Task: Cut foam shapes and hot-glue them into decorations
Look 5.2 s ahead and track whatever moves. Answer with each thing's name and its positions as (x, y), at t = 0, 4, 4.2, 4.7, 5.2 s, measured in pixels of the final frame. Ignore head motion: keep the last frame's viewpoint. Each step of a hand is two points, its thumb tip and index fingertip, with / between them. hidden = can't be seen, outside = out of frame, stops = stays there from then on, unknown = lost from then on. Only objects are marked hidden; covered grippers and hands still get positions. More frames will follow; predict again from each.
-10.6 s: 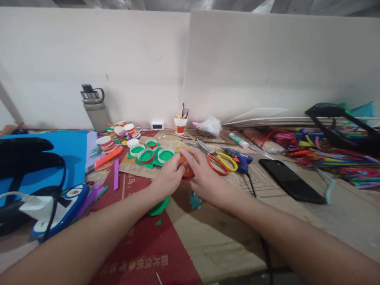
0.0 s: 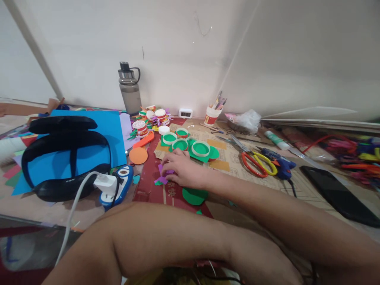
bunch of purple foam strips: (164, 174) hidden (186, 154) (220, 159) (218, 157)
left hand: outside (246, 98)/(228, 126) (209, 107)/(205, 126) (225, 152)/(216, 157) (221, 152)/(214, 156)

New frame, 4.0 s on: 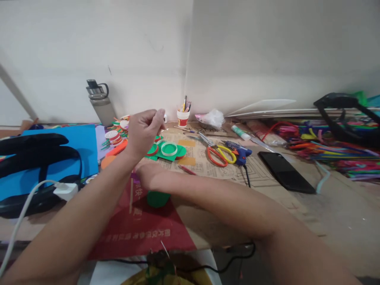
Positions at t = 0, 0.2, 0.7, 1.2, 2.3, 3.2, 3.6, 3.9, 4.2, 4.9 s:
bunch of purple foam strips: hidden (150, 158) (181, 158) (179, 157) (156, 139) (143, 128) (154, 136) (161, 140) (165, 143) (171, 152)
green foam circles: (158, 198) (158, 198) (158, 198) (158, 198) (163, 191) (153, 182) (149, 188) stops
left hand: (167, 108)/(163, 130) (152, 116)/(155, 131) (182, 151)/(178, 157) (180, 151)/(175, 156) (155, 132)/(154, 136) (140, 121)/(139, 126) (153, 127)/(151, 131) (161, 133)/(159, 137) (166, 136)/(162, 139) (172, 143)/(169, 147)

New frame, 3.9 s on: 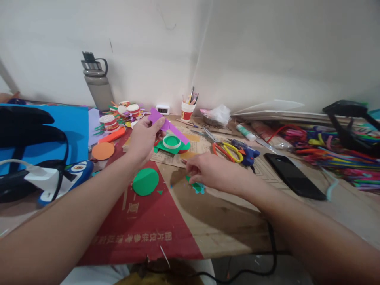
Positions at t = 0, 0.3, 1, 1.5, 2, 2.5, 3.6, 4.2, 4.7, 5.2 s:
bunch of purple foam strips: (167, 125) (171, 129) (176, 141) (177, 152) (179, 166) (183, 167) (165, 173) (170, 174) stops
small green foam cutouts: (194, 184) (189, 177) (196, 188) (196, 174) (196, 174) (196, 174) hidden (192, 160) (193, 139) (198, 142)
left hand: (166, 119)/(163, 123) (172, 123)/(167, 126) (177, 132)/(173, 137) (180, 145)/(173, 149) (184, 157)/(178, 157) (189, 156)/(183, 161) (178, 164)/(168, 165) (186, 146)/(177, 156) (190, 142)/(183, 147) (193, 148)/(186, 154)
right hand: (192, 181)/(191, 177) (196, 181)/(190, 177) (174, 200)/(179, 208) (198, 182)/(195, 179) (202, 173)/(203, 178) (204, 173)/(203, 178) (186, 169)/(188, 174) (198, 158)/(188, 160) (192, 147)/(191, 137) (196, 143)/(195, 143)

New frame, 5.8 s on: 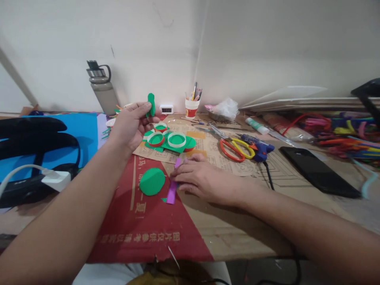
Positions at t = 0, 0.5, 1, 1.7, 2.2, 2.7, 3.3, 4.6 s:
bunch of purple foam strips: (173, 184) (186, 175) stops
small green foam cutouts: (151, 105) (138, 102) (192, 140) (195, 142) (203, 137) (211, 120) (209, 130) (206, 131)
left hand: (150, 97)/(151, 106) (139, 99)/(141, 101) (196, 140)/(189, 141) (195, 141)/(189, 142) (206, 131)/(202, 135) (220, 122)/(212, 122) (209, 126)/(207, 129) (212, 128)/(208, 133)
right hand: (179, 188)/(174, 192) (188, 161)/(184, 161) (200, 137)/(199, 136) (200, 138)/(203, 137) (205, 130)/(206, 131) (226, 108)/(218, 114) (216, 118)/(216, 123) (211, 124)/(214, 132)

